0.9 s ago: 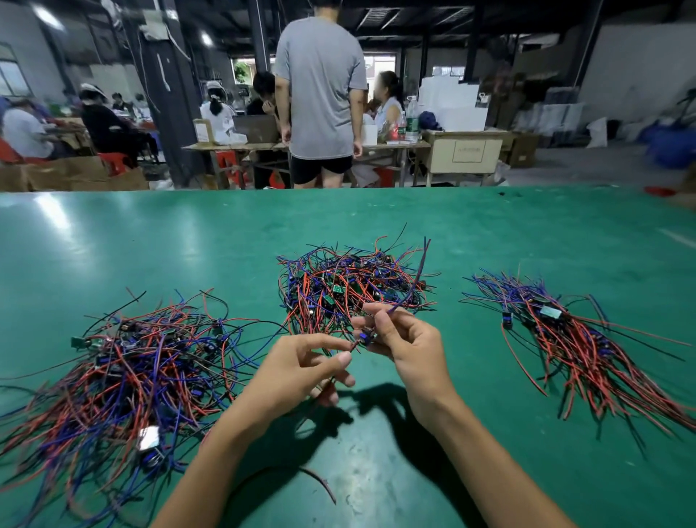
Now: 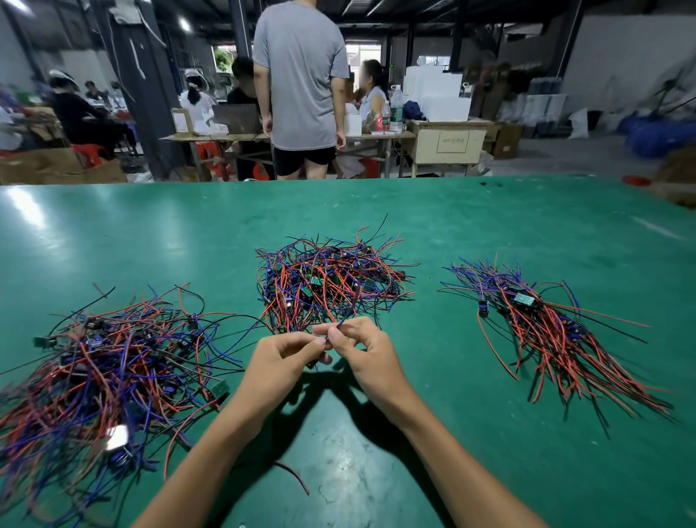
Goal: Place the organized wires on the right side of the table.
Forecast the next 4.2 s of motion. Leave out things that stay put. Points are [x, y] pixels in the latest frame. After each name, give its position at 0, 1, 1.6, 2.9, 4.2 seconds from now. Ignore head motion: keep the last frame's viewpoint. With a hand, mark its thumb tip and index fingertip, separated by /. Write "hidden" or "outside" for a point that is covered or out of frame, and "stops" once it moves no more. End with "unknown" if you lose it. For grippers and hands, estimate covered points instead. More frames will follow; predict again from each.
small black module with red and blue wires: [328, 340] [281, 313] [316, 320] [296, 338] [315, 315]
left hand: [322, 338]/[331, 346] [271, 299]/[283, 305] [309, 312]/[313, 309] [327, 339]/[304, 323] [319, 284]/[335, 290]
right hand: [329, 328]/[317, 327] [283, 352]/[292, 335] [327, 315]/[318, 329] [370, 311]/[351, 304] [318, 303]/[314, 295]

